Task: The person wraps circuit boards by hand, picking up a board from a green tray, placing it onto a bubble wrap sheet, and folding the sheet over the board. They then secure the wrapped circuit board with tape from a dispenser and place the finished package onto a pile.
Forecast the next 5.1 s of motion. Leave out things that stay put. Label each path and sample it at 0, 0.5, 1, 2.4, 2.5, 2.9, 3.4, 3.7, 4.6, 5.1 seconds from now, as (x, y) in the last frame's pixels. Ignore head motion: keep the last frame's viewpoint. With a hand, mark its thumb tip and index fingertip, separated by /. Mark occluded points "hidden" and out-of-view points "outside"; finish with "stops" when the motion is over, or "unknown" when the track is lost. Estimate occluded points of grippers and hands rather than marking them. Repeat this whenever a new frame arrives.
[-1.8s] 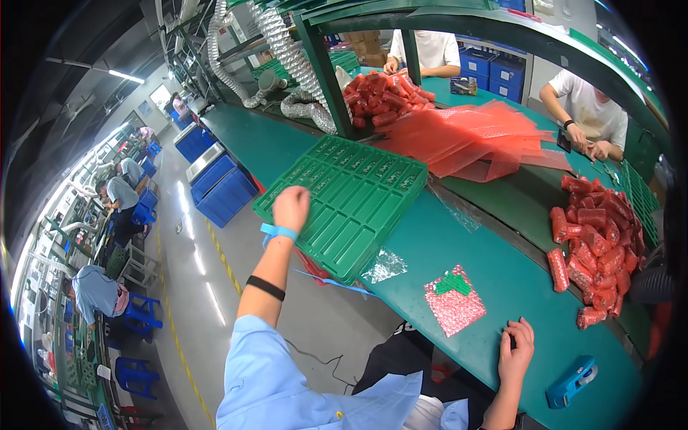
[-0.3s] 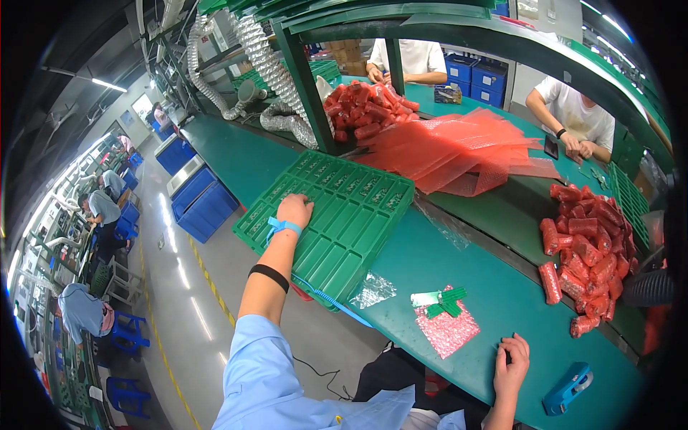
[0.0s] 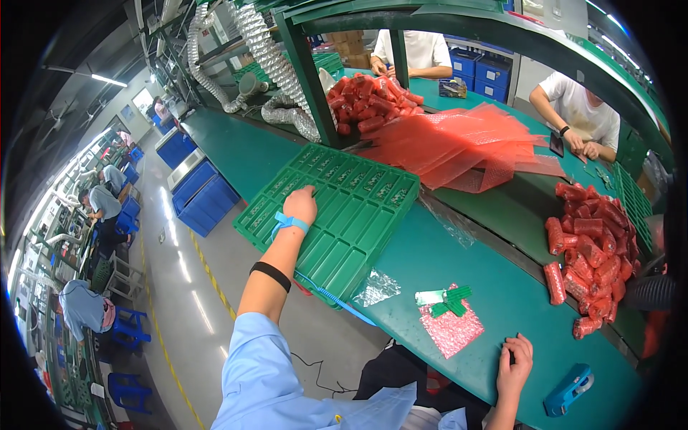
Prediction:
small green circuit board: hidden hidden hidden hidden hidden hidden (414, 270) (430, 285) stops
small green circuit board: hidden hidden hidden hidden hidden hidden hidden hidden (283, 179) (297, 179)
left hand: (306, 202)/(303, 194) (305, 196)/(298, 192) (301, 194)/(296, 192) (262, 221)/(257, 218) (263, 222)/(258, 218) (258, 210)/(255, 207) (399, 285)/(401, 273) (364, 195)/(363, 188) (276, 183)/(272, 180) (295, 177)/(293, 175)

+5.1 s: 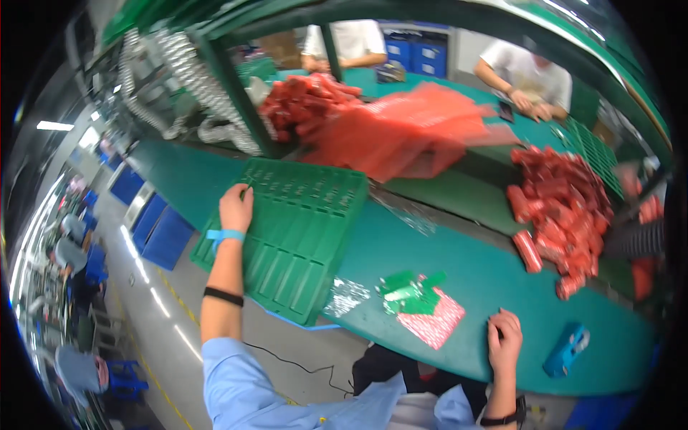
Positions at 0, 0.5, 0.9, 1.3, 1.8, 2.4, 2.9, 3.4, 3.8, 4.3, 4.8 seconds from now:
long pink bubble wrap strip: hidden hidden hidden (419, 140) (478, 295) (477, 321) (482, 314) (477, 347) (472, 346) (480, 349) (470, 364)
small green circuit board: hidden hidden (417, 307) (417, 307) (417, 307) (417, 307) (417, 307) (417, 307) (417, 307) (417, 302) (467, 320)
small green circuit board: (244, 193) (317, 228) (403, 267) stops
left hand: (242, 192)/(239, 190) (401, 293)/(399, 281) (370, 190)/(367, 183) (387, 175)/(383, 169) (456, 424)/(469, 413) (442, 384)/(442, 372) (425, 350)/(426, 336) (398, 414)/(408, 407) (454, 372)/(462, 357) stops
right hand: (482, 331)/(483, 330) (471, 329)/(473, 327) (466, 331)/(467, 329) (463, 332)/(464, 331) (489, 330)/(497, 310) (466, 380)/(469, 374) (461, 356)/(468, 337) (444, 409)/(451, 392) (457, 375)/(459, 365) (418, 315)/(419, 298) (459, 332)/(465, 315)

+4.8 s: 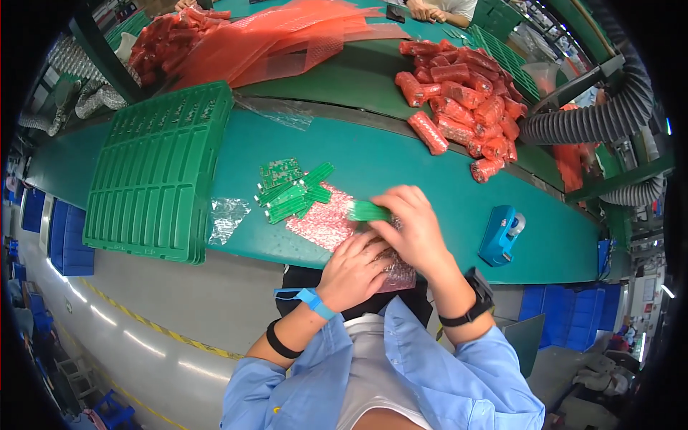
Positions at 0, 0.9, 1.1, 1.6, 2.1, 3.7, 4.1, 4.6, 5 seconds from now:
long pink bubble wrap strip: (391, 263) (386, 257) (386, 258) (386, 258) (387, 257) (381, 258) (379, 256) (381, 262) (385, 262)
small green circuit board: (370, 212) (388, 231) (389, 230) (392, 233) (386, 234) hidden hidden hidden hidden
small green circuit board: (287, 210) (287, 210) (287, 210) (287, 210) (287, 210) (287, 210) (286, 205) (389, 233) (387, 234)
left hand: (376, 275)/(381, 261) (369, 274)/(373, 254) (369, 274)/(374, 254) (369, 273)/(372, 253) (369, 273)/(372, 253) (350, 254)/(346, 236) (276, 216)/(271, 203) (368, 242)/(376, 235) (368, 249)/(376, 235)
right hand: (366, 230)/(367, 208) (380, 242)/(385, 226) (383, 239)/(386, 223) (382, 245)/(386, 229) (384, 240)/(388, 232) (375, 248)/(372, 231) (375, 248)/(375, 226) (372, 247)/(379, 202) (374, 246)/(377, 207)

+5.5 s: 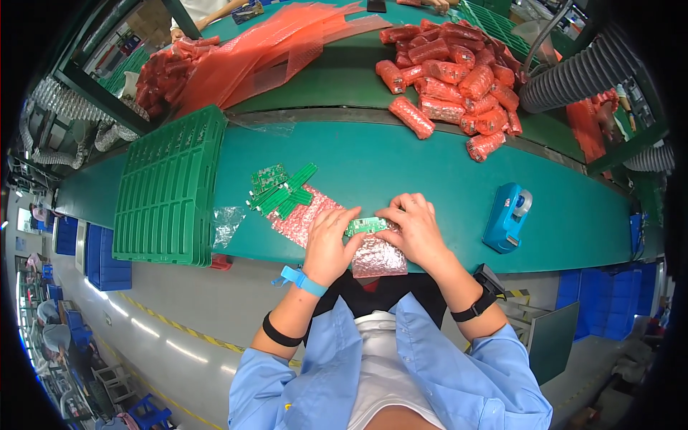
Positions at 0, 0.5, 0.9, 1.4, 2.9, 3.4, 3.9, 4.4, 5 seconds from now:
long pink bubble wrap strip: (377, 254) (376, 251) (380, 242) (378, 246) (383, 247) (378, 237) stops
small green circuit board: (367, 226) (368, 222) (399, 195) (375, 218) (384, 222) hidden hidden hidden hidden
small green circuit board: (302, 175) (302, 175) (302, 175) (302, 175) (302, 175) (302, 175) (302, 175) (304, 178) (380, 198)
left hand: (352, 240)/(347, 213) (354, 240)/(348, 212) (356, 233)/(353, 214) (355, 232)/(354, 216) (358, 234)/(359, 216) (361, 212)/(362, 206) (338, 214)/(337, 204) (288, 204)/(282, 192) (345, 214)/(348, 201)
right hand: (371, 241)/(370, 220) (373, 232)/(372, 214) (400, 202)/(400, 190) (364, 218)/(357, 205) (383, 232)/(383, 219) (382, 221)/(385, 212) (384, 226)/(386, 219) stops

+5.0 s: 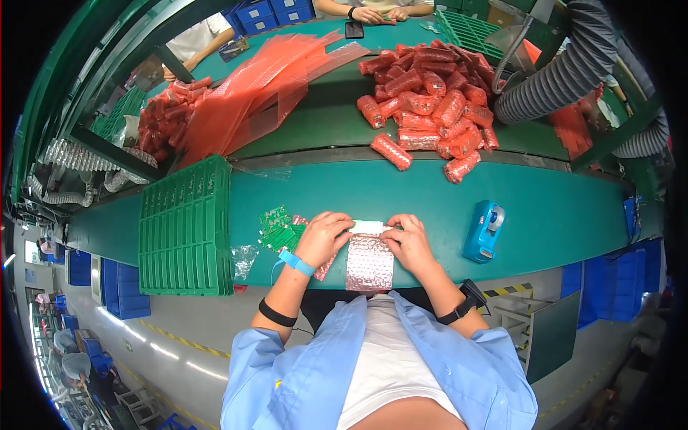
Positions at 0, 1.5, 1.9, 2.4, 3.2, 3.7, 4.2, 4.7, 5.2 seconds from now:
small green circuit board: hidden hidden hidden (307, 230) (305, 227) (373, 232) (369, 234) (370, 235) hidden
left hand: (341, 240)/(343, 229) (356, 247)/(356, 237) (354, 251)/(352, 246) (310, 241)/(308, 230) (306, 239)/(304, 223) (353, 246)/(353, 230) (347, 247)/(347, 230) (350, 245)/(348, 232) (353, 247)/(349, 240)
right hand: (376, 247)/(375, 240) (370, 250)/(371, 240) (369, 251)/(367, 240) (372, 250)/(369, 240) (368, 248)/(374, 215) (368, 250)/(372, 219) (369, 250)/(370, 229) (369, 249)/(371, 233) (372, 249)/(370, 238)

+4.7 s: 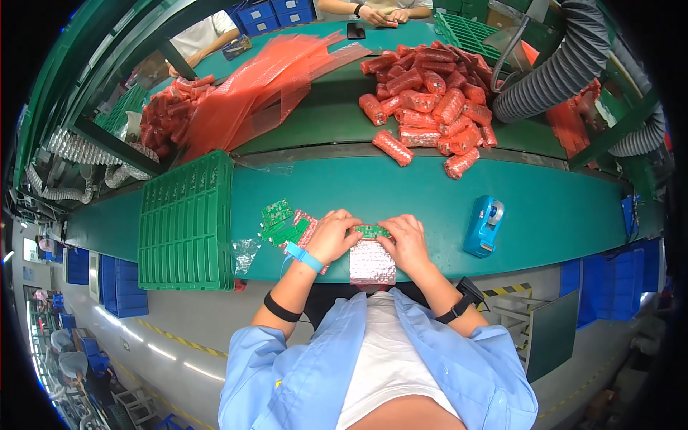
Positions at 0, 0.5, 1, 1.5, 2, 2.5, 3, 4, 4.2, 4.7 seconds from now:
small green circuit board: (284, 235) (284, 235) (284, 235) (288, 235) (350, 231) (361, 225) (374, 233) (375, 240) (376, 242) hidden
left hand: (351, 241)/(349, 229) (353, 243)/(350, 236) (353, 252)/(348, 246) (281, 245)/(275, 236) (338, 231)/(330, 216) (348, 228)/(344, 211) (367, 235)/(367, 229) (357, 248)/(355, 238) (359, 248)/(357, 238) (362, 243)/(362, 231)
right hand: (370, 246)/(371, 230) (373, 246)/(370, 234) (377, 254)/(375, 246) (377, 253)/(373, 245) (374, 254)/(373, 247) (372, 252)/(372, 244) (377, 253)/(376, 241) (372, 251)/(371, 239) (373, 254)/(372, 243) (375, 244)/(375, 235)

